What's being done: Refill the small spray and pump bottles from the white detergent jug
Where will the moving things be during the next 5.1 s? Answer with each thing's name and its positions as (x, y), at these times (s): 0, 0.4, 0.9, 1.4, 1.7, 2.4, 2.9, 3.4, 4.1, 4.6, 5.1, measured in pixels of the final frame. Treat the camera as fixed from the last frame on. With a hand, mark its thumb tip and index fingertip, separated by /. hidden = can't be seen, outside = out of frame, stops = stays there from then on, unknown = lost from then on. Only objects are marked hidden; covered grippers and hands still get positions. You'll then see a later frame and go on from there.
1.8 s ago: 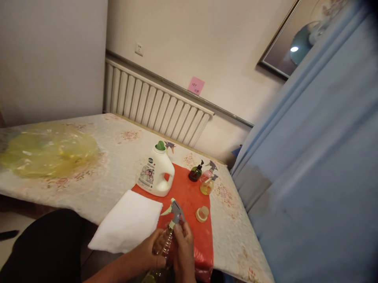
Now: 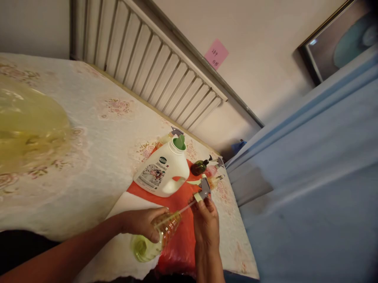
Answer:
clear yellow ribbed spray bottle: (155, 235) (152, 229) (154, 219) (154, 215) (154, 214) (154, 215) (153, 214) (153, 214) (151, 215) (156, 196) (157, 192)
grey trigger spray head with tube: (203, 189) (228, 188) (196, 197) (192, 201) (189, 203) (188, 202) (187, 202) (184, 205) stops
white detergent jug with green spout: (163, 169) (163, 169) (163, 169) (163, 169) (163, 169) (163, 169) (163, 169) (163, 169) (167, 155) (205, 159) (210, 204)
left hand: (158, 246)/(173, 221) (154, 239)/(168, 219) (153, 229)/(168, 198) (155, 224)/(167, 196) (155, 224)/(167, 196) (155, 222)/(166, 196) (155, 222)/(168, 198) (153, 223)/(167, 197) (152, 224)/(167, 200) (157, 206)/(162, 182) unknown
right hand: (200, 200)/(202, 193) (225, 195)/(228, 191) (197, 202)/(198, 200) unknown

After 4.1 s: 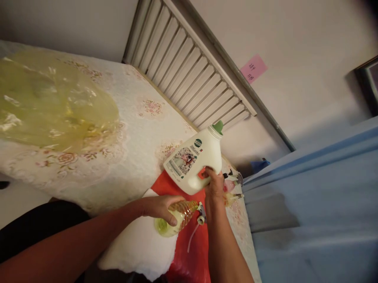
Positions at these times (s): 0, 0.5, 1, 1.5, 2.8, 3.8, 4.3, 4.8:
clear yellow ribbed spray bottle: (175, 218) (179, 199) (179, 195) stops
white detergent jug with green spout: (195, 161) (234, 175) (236, 224) (237, 239) (240, 248) (245, 245) stops
left hand: (177, 228)/(189, 207) (180, 210)/(185, 186) unknown
right hand: (206, 167)/(210, 168) (249, 178)/(254, 183) (257, 216)/(253, 209) (255, 226)/(244, 208) (247, 224)/(237, 208) (249, 220)/(238, 205) stops

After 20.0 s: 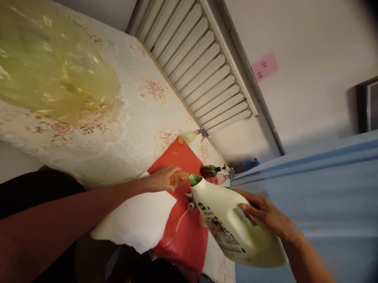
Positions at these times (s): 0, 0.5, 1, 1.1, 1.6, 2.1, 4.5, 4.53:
white detergent jug with green spout: (234, 223) (235, 224) (235, 224) (235, 224) (234, 223) (234, 223) (194, 153) (194, 153)

